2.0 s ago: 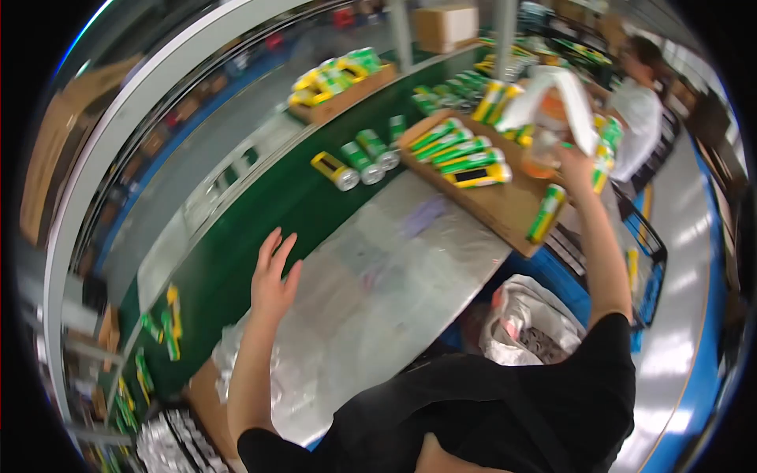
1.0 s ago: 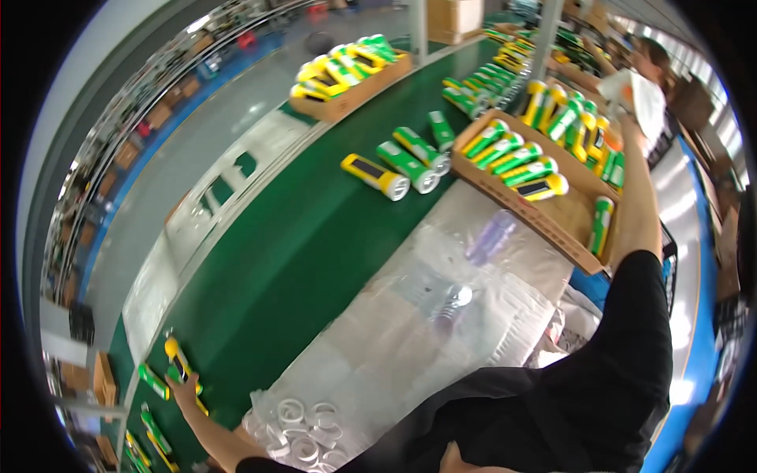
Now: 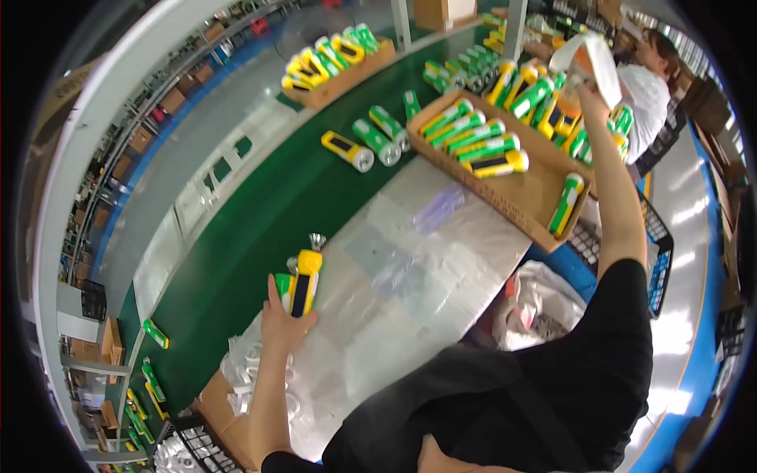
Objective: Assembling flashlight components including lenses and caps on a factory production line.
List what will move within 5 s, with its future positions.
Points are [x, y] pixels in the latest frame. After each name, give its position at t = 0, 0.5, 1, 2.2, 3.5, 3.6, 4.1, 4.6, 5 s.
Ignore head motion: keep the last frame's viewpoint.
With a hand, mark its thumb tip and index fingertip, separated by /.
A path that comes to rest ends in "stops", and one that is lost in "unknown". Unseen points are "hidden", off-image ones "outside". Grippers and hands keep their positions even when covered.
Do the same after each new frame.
orange drink bottle with white cloth: [581, 80] [547, 13] outside outside hidden hidden hidden hidden hidden
green and yellow flashlight: [305, 281] [320, 297] [315, 295] [312, 283] [388, 439] [395, 439] [412, 399] [393, 407] [320, 442]
green and yellow flashlight: [284, 290] [298, 294] [296, 298] [304, 293] [295, 363] stops
clear plastic lens: hidden hidden hidden hidden hidden hidden hidden [391, 351] [351, 397]
left hand: [310, 315]/[265, 275] [330, 316]/[281, 276] [336, 326]/[288, 287] [336, 321]/[291, 281] [361, 342]/[373, 338] [369, 361]/[383, 350] [387, 317]/[388, 298] [381, 353]/[369, 325] [343, 404]/[348, 382]
right hand: [576, 82]/[583, 83] [538, 16]/[548, 7] outside outside [387, 389]/[373, 373] [386, 384]/[375, 366] [405, 343]/[391, 335] [389, 366]/[379, 347] [348, 404]/[341, 390]

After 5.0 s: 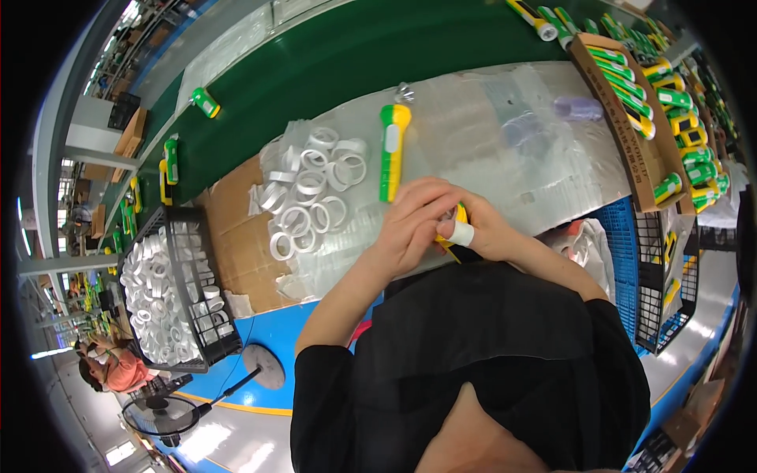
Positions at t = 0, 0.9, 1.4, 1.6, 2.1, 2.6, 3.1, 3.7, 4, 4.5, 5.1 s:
green and yellow flashlight: [451, 232] [446, 160] [468, 174] [473, 177] [469, 176] [471, 171] [475, 178] [476, 177] [468, 177] stops
white plastic ring cap: hidden [352, 124] [442, 151] [448, 149] [451, 150] [453, 148] [471, 142] [482, 147] [468, 130] stops
clear plastic lens: [445, 218] [438, 152] hidden hidden hidden hidden hidden hidden hidden hidden hidden
left hand: [436, 220]/[454, 196] [365, 152]/[352, 143] [443, 187]/[432, 156] [448, 186]/[439, 156] [446, 180]/[443, 144] [443, 181]/[449, 150] [469, 182]/[474, 143] [483, 174]/[481, 138] [478, 152]/[453, 114] [484, 151]/[451, 112] [474, 149]/[446, 108]
right hand: [438, 224]/[428, 208] [426, 172]/[423, 137] [438, 169]/[425, 120] [458, 171]/[430, 104] [456, 164]/[434, 105] [455, 175]/[428, 104] [479, 164]/[458, 115] [510, 151]/[474, 132] [471, 140]/[484, 111] [474, 136]/[491, 108] [462, 152]/[474, 102]

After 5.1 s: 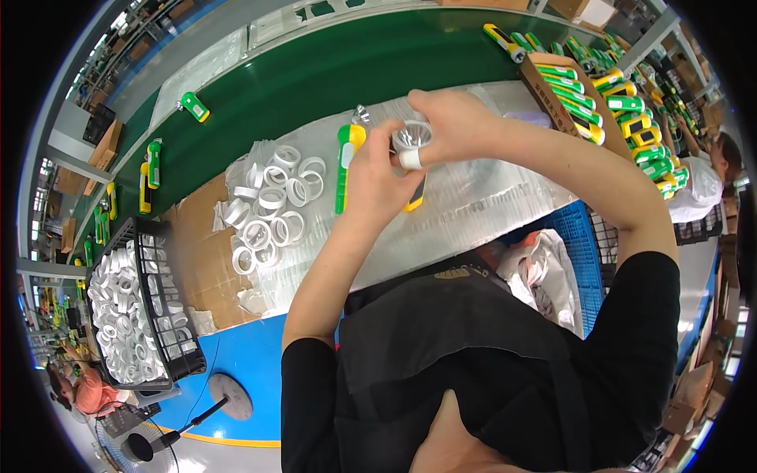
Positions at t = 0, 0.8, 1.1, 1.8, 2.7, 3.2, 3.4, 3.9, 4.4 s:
green and yellow flashlight: [413, 177] [417, 173] [432, 178] [439, 35] [486, 35] stops
green and yellow flashlight: [195, 106] [195, 106] [195, 106] [198, 87] [439, 152] [480, 231] [503, 210] [517, 194] [425, 222]
white plastic ring cap: [410, 137] [418, 135] [465, 142] [468, 37] [498, 47] stops
left hand: [424, 161]/[396, 123] [427, 163]/[394, 119] [424, 212]/[432, 160] [256, 88]/[234, 74] [375, 164]/[366, 138] [446, 204]/[456, 191] [472, 179]/[467, 149] [454, 170]/[455, 142] [403, 203]/[416, 183]
right hand: [412, 163]/[423, 118] [416, 155]/[416, 127] [451, 170]/[438, 136] [477, 46]/[486, 48] [409, 148]/[400, 139] [424, 221]/[417, 194] [465, 190]/[452, 176] [481, 180]/[462, 173] [399, 203]/[384, 186]

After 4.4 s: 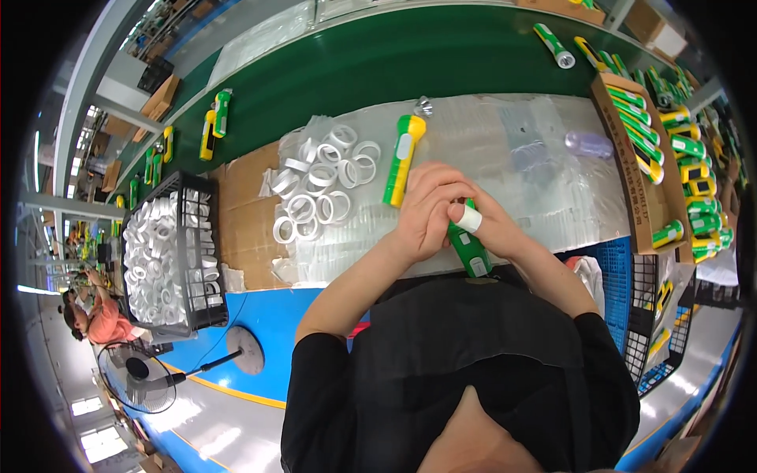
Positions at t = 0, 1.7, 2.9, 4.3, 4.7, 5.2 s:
green and yellow flashlight: [403, 160] [403, 160] [403, 160] [411, 151] [479, 187] [496, 245]
green and yellow flashlight: [467, 242] [494, 193] [476, 205] [544, 39] [553, 52] [553, 52]
white plastic ring cap: hidden [505, 155] [491, 171] [552, 55] [561, 67] [561, 67]
left hand: [452, 209]/[469, 191] [483, 189]/[487, 153] [490, 183]/[492, 156] [424, 160]/[412, 119] [447, 180]/[450, 148] [489, 199]/[500, 200]
right hand: [448, 207]/[437, 186] [503, 177]/[489, 141] [485, 190]/[504, 151] [537, 50]/[551, 45] [479, 159]/[459, 156] [473, 216]/[464, 202]

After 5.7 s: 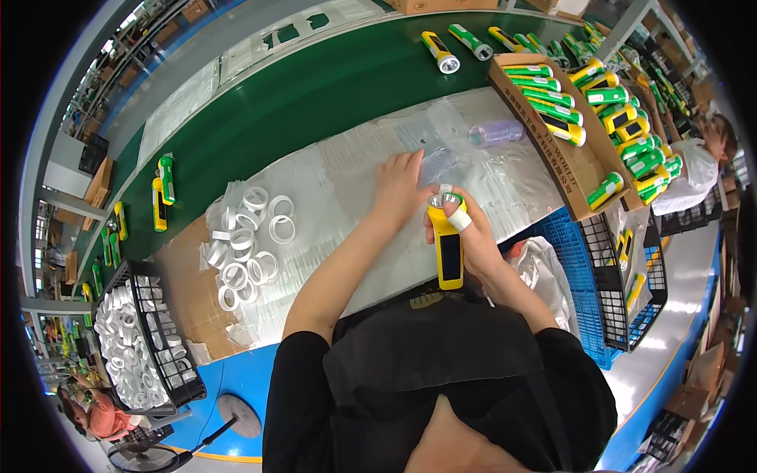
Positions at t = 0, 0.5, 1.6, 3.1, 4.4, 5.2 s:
green and yellow flashlight: [447, 244] [416, 251] [372, 198] [397, 199] [398, 199] [393, 235]
white plastic ring cap: hidden hidden [334, 153] [413, 153] [408, 154] [386, 227]
clear plastic lens: hidden [392, 219] [356, 176] hidden hidden hidden
left hand: [431, 182]/[421, 154] [385, 229]/[394, 200] [321, 194]/[304, 180] [408, 207]/[385, 187] [400, 197]/[384, 178] [386, 240]/[357, 216]
right hand: [447, 202]/[430, 191] [396, 227]/[384, 213] [354, 187]/[341, 168] [412, 189]/[389, 173] [384, 190]/[390, 161] [383, 262]/[353, 233]

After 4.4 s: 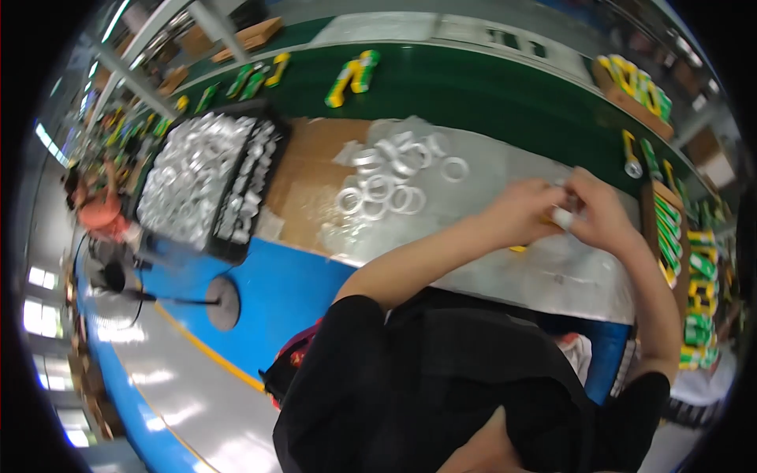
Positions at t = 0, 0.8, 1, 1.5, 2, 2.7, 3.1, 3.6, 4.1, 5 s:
green and yellow flashlight: [538, 231] [535, 244] [551, 144] [589, 131] [594, 127] stops
green and yellow flashlight: [364, 71] [364, 71] [364, 71] [391, 69] [542, 222] [524, 290] [543, 296] [575, 292] [575, 272] [541, 218]
white plastic ring cap: [564, 203] [543, 228] [542, 163] [582, 140] [584, 131] stops
clear plastic lens: hidden hidden hidden hidden hidden hidden hidden hidden [556, 248] [533, 198]
left hand: [558, 230]/[561, 208] [566, 249]/[566, 218] [497, 130]/[503, 95] [392, 80]/[376, 66] [510, 193]/[504, 167] [519, 202]/[540, 211] [550, 286]/[559, 268] [563, 242]/[573, 213] [547, 249]/[567, 237] [445, 184]/[467, 170]
right hand: [557, 215]/[571, 199] [518, 267]/[509, 230] [556, 147]/[551, 127] [591, 117]/[587, 103] [545, 193]/[531, 182] [501, 293]/[496, 256] [523, 265]/[519, 249] [560, 275]/[555, 258] [556, 257]/[548, 237] [526, 203]/[527, 184]

